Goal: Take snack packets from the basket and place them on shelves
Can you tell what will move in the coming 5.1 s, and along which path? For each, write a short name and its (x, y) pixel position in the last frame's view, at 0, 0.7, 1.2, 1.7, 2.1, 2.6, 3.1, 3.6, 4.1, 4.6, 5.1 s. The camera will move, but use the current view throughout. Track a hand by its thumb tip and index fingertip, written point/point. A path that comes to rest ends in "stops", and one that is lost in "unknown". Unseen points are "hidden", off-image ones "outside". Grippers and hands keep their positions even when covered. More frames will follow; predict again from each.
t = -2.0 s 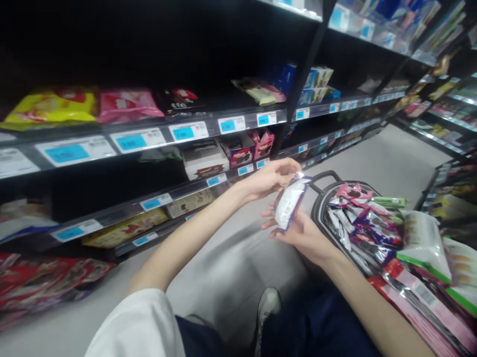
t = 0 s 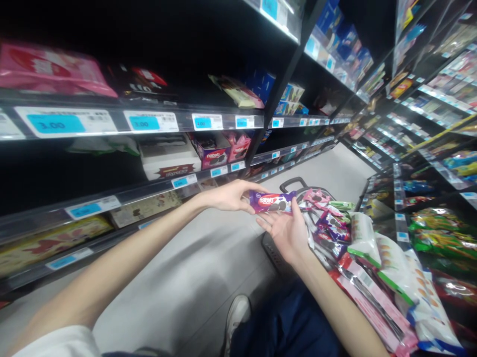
purple Nabati snack packet: (271, 202) (271, 202) (271, 202) (274, 202) (276, 201) (274, 203) (264, 189) (268, 196) (263, 206) (252, 211) (251, 212)
left hand: (257, 215)/(274, 195) (256, 214)/(272, 194) (257, 214)/(272, 193) (273, 218)/(285, 189) (273, 208)/(284, 189) (270, 208)/(280, 194) (263, 204)/(267, 180) (262, 201)/(271, 174) (271, 192)/(271, 193) (266, 199)/(267, 201) (265, 200)/(269, 203)
right hand: (291, 195)/(268, 197) (297, 194)/(270, 198) (296, 194)/(268, 197) (293, 197)/(271, 195) (294, 198)/(271, 194) (264, 212)/(267, 199) (273, 207)/(285, 189) (264, 215)/(281, 206) (254, 221)/(263, 223) (253, 221)/(259, 229) (253, 222)/(258, 231)

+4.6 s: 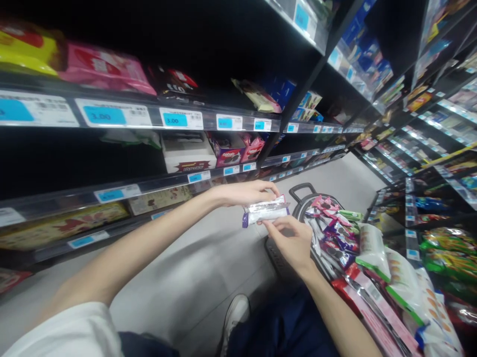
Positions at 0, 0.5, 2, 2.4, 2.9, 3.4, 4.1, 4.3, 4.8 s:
purple Nabati snack packet: (266, 211) (265, 212) (276, 206) (278, 201) (281, 195) (283, 196) (280, 195) (285, 191) (292, 188)
left hand: (281, 201)/(281, 203) (281, 201)/(282, 205) (279, 190)/(285, 188) (281, 183)/(283, 183) (288, 193)/(283, 178) (290, 195)/(285, 180) (271, 210)/(281, 187) (272, 199)/(272, 179) (275, 191)/(272, 185)
right hand: (267, 220)/(271, 229) (266, 221)/(271, 231) (267, 217)/(266, 228) (267, 216)/(265, 227) (268, 216)/(269, 228) (270, 216)/(273, 232) (298, 199)/(291, 202) (301, 199)/(299, 205) (306, 196)/(304, 204)

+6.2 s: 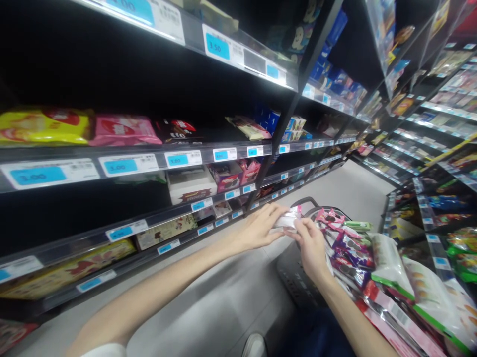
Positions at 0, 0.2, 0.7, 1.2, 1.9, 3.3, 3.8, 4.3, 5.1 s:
purple Nabati snack packet: (286, 218) (280, 218) (276, 215) (274, 229) (279, 220) (241, 168) (227, 166) hidden hidden
left hand: (287, 233)/(292, 212) (281, 230)/(285, 208) (281, 222)/(276, 207) (277, 234)/(280, 219) (275, 225)/(279, 217) (241, 173)/(240, 168) (227, 166)/(222, 162) unknown
right hand: (295, 219)/(294, 226) (287, 223)/(288, 231) (286, 222)/(287, 215) (289, 221)/(291, 217) (278, 227)/(284, 214) (274, 231)/(277, 231) (273, 234)/(275, 234) (272, 236)/(274, 237) (270, 237)/(272, 238)

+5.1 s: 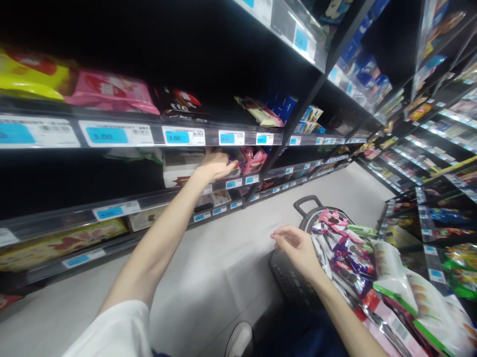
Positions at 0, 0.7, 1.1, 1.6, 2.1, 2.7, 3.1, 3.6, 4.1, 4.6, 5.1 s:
purple Nabati snack packet: hidden hidden hidden hidden hidden (332, 218) (318, 215) (281, 209) (292, 213) (292, 209) (296, 211)
left hand: (237, 162)/(225, 166) (240, 162)/(224, 166) (237, 162)/(227, 163) (245, 167)/(244, 167) (244, 175)/(241, 177) (245, 178)/(244, 179) (257, 190)/(258, 188) (266, 214)/(267, 205) (280, 210)/(273, 207) (282, 205)/(274, 205) (282, 206)/(275, 205)
right hand: (273, 235)/(274, 236) (273, 236)/(274, 236) (265, 247)/(263, 247) (270, 251)/(266, 245) (316, 240)/(312, 234) (328, 235)/(327, 219) (333, 224)/(329, 209) (300, 231)/(301, 209) (312, 224)/(314, 211) (313, 218)/(311, 212) (316, 219)/(321, 217)

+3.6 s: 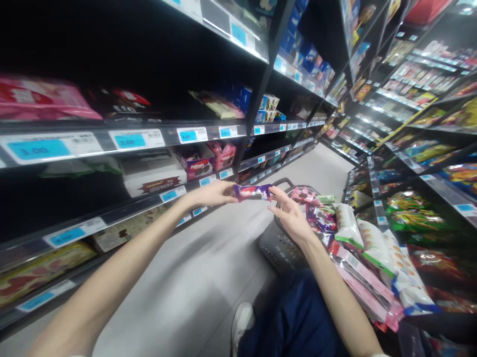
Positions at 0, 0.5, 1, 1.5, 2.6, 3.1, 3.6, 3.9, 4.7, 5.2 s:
purple Nabati snack packet: (253, 192) (262, 193) (261, 191) (265, 192) (278, 193) (278, 192) (279, 193) (274, 192) (272, 199) (264, 193)
left hand: (240, 200)/(242, 192) (251, 193)/(245, 193) (252, 189)/(245, 190) (252, 189)/(246, 190) (261, 185)/(253, 200) (259, 183)/(252, 198) (260, 186)/(252, 200) (260, 183)/(253, 198) (271, 208)/(275, 192) (272, 206)/(264, 186)
right hand: (270, 207)/(269, 189) (279, 199)/(280, 189) (280, 194)/(279, 190) (282, 194)/(287, 192) (300, 190)/(297, 196) (302, 190)/(297, 196) (302, 191)/(298, 197) (295, 190)/(293, 197) (286, 193)/(284, 199) (283, 192)/(276, 193)

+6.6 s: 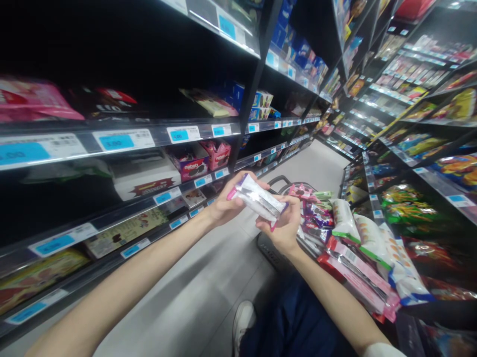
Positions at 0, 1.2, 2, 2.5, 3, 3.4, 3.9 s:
purple Nabati snack packet: (259, 199) (255, 205) (267, 194) stops
left hand: (244, 201)/(255, 181) (253, 180)/(266, 188) (254, 206)/(254, 177) (259, 205)/(257, 174) (255, 199)/(253, 178) (255, 205)/(255, 182) (254, 204)/(256, 181)
right hand: (255, 225)/(281, 203) (259, 210)/(262, 198) (268, 207)/(285, 185) (281, 205)/(286, 183) (283, 207)/(291, 188) stops

